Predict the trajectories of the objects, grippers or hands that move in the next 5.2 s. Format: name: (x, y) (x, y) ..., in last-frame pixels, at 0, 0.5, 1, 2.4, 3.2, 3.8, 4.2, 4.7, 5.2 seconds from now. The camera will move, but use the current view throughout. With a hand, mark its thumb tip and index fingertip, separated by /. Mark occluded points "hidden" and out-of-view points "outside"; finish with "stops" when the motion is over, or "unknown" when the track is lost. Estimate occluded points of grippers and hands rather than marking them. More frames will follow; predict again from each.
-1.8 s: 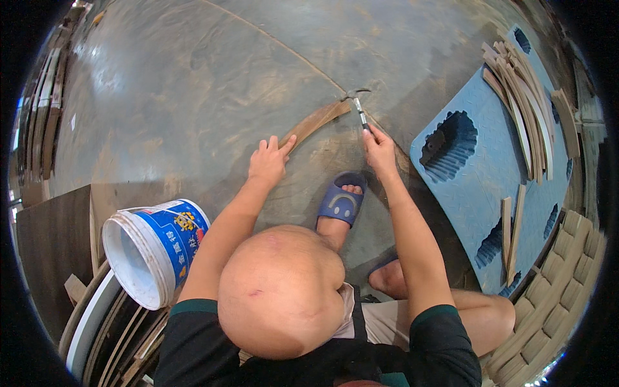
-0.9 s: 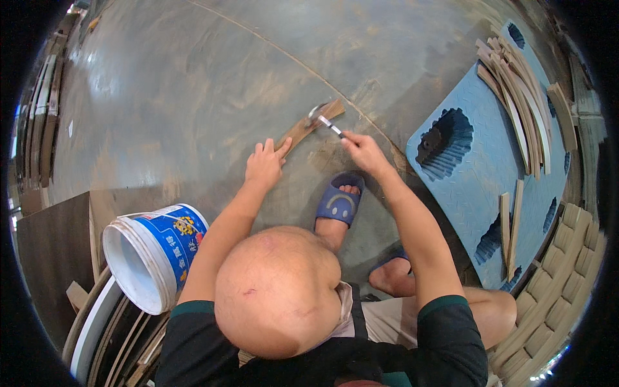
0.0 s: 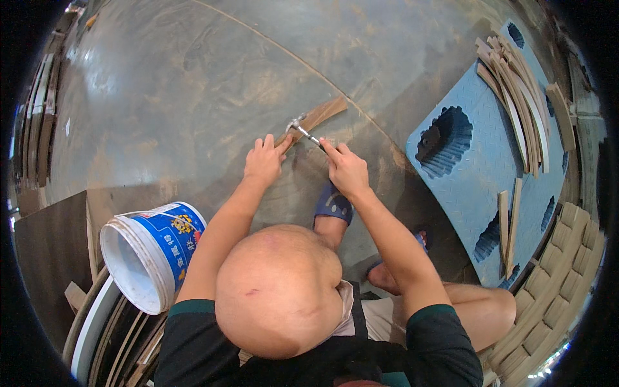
claw hammer with black grip: (309, 135) (352, 112) (346, 117) (322, 141) (334, 125) (335, 117) (335, 128) (351, 122) (331, 129)
right hand: (332, 157)/(326, 137) (359, 133)/(360, 124) (352, 131)/(351, 125) (348, 153)/(338, 140) (354, 129)/(349, 127) (355, 125)/(353, 123) (345, 145)/(345, 134) (353, 146)/(353, 130) (347, 149)/(344, 133)

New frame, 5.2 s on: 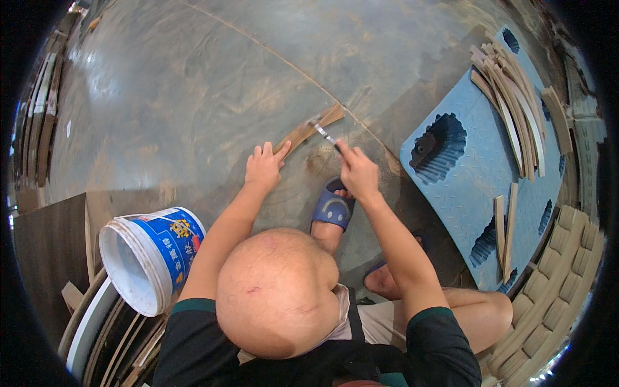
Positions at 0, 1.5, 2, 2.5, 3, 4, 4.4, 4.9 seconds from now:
claw hammer with black grip: (327, 136) (346, 136) (340, 118) (336, 119) (336, 120) (351, 126) (366, 131) (356, 132)
curved wooden strip: (290, 140) (284, 141) (285, 142) (285, 143) (285, 142) (283, 138) (271, 112) (262, 119)
left hand: (279, 166)/(289, 143) (276, 156)/(285, 133) (274, 157)/(286, 133) (276, 157)/(287, 132) (275, 156)/(286, 132) (277, 151)/(280, 125) (261, 105)/(229, 110) (264, 131)/(254, 112)
right hand: (343, 157)/(340, 141) (354, 156)/(356, 138) (347, 139)/(346, 122) (347, 138)/(345, 120) (344, 138)/(342, 120) (355, 146)/(357, 131) (366, 149)/(369, 135) (358, 153)/(360, 138)

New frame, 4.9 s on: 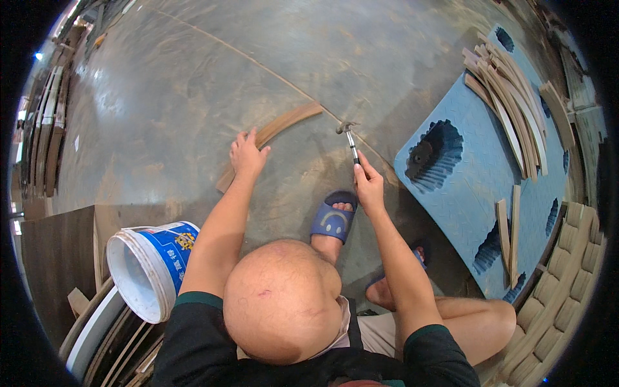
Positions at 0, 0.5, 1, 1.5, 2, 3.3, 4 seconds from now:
claw hammer with black grip: (352, 145) (329, 145) (315, 138) (316, 131) (314, 134) (316, 138) (442, 126)
curved wooden strip: (261, 136) (277, 147) (282, 146) (282, 147) (281, 147) (281, 147) (281, 153)
left hand: (263, 148)/(253, 129) (271, 164)/(277, 146) (274, 168)/(283, 148) (274, 168)/(283, 149) (274, 169)/(283, 148) (275, 168)/(285, 149) (257, 179)/(243, 163)
right hand: (355, 166)/(357, 151) (341, 163)/(341, 147) (327, 154)/(324, 139) (329, 149)/(325, 135) (328, 151)/(325, 137) (329, 151)/(329, 136) (427, 124)/(420, 108)

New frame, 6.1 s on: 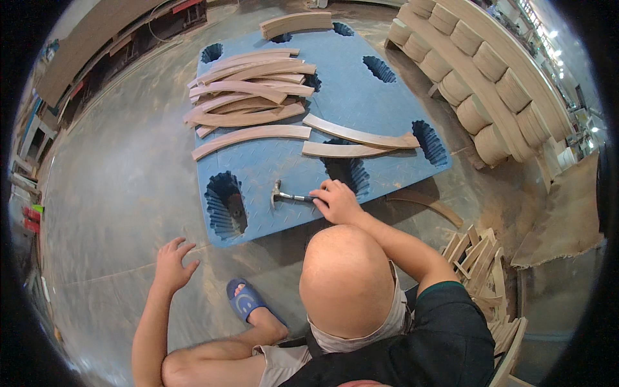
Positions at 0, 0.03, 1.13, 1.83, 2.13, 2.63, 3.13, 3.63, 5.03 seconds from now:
claw hammer with black grip: (300, 197) (299, 198) (302, 199) (302, 199) (302, 199) (302, 199) (315, 191) (345, 139) hidden
curved wooden strip: (360, 136) (360, 136) (363, 137) (348, 134) (248, 204) (193, 222) (185, 250) (193, 243) (193, 248)
left hand: (196, 263)/(192, 245) (196, 264)/(192, 246) (205, 273)/(201, 260) (204, 249)/(195, 225) (227, 237)/(216, 199) (201, 236)/(190, 211) (203, 242)/(188, 223) (211, 240)/(198, 221) (209, 245)/(197, 224)
right hand: (317, 200)/(314, 193) (319, 196)/(316, 190) (321, 129)/(322, 117) (381, 149)/(369, 136) (290, 182)/(264, 182) (304, 190)/(294, 168) (335, 196)/(326, 184) (355, 161)/(353, 150) (398, 176)/(398, 167)

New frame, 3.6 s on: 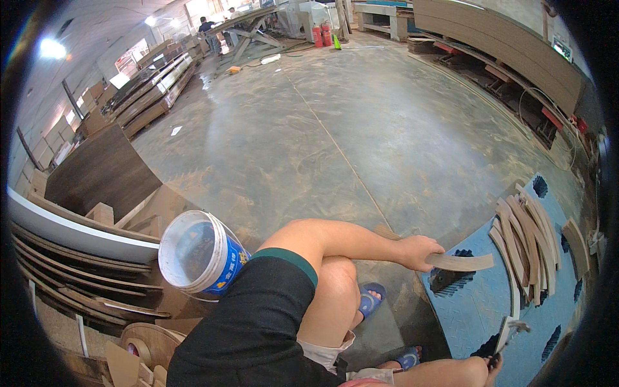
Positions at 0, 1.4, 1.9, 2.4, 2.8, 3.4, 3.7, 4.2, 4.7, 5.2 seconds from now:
claw hammer with black grip: (503, 345) hidden hidden hidden (519, 376) (448, 267) (393, 250) (403, 254) (380, 260) (413, 252)
curved wooden strip: (434, 258) (428, 258) (428, 258) (427, 250) (395, 208) (359, 238) (361, 244) (366, 246) stops
left hand: (430, 269)/(442, 252) (424, 267)/(438, 251) (424, 268)/(437, 251) (425, 260)/(437, 243) (403, 219)/(408, 204) (357, 247)/(359, 235) (355, 256)/(357, 243) (352, 260)/(351, 247) stops
right hand: (485, 360)/(493, 355) outside outside outside/(498, 383) (526, 366)/(539, 357) (460, 274)/(463, 263) (394, 264)/(399, 265) (403, 264)/(401, 263) (381, 271)/(385, 262) (404, 266)/(410, 258)

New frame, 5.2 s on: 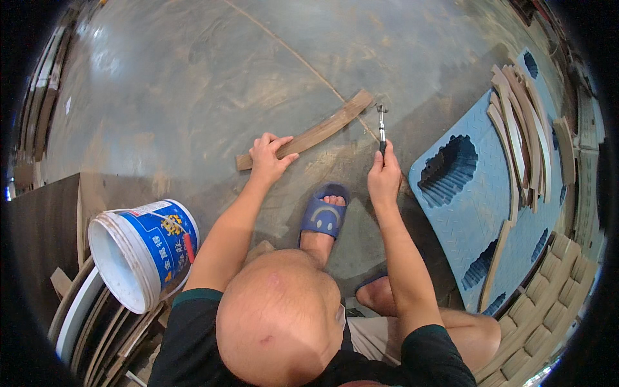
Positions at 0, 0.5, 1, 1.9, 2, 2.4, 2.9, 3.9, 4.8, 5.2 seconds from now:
claw hammer with black grip: (382, 133) (366, 130) (332, 148) (353, 138) (379, 128) (317, 161) (359, 139) (336, 151) (359, 136) (380, 139)
right hand: (374, 155)/(380, 142) (372, 144)/(370, 139) (349, 160)/(351, 151) (362, 163)/(358, 143) (373, 152)/(377, 133) (347, 174)/(329, 157) (364, 160)/(363, 142) (340, 170)/(337, 157) (362, 153)/(360, 140) (373, 154)/(378, 142)

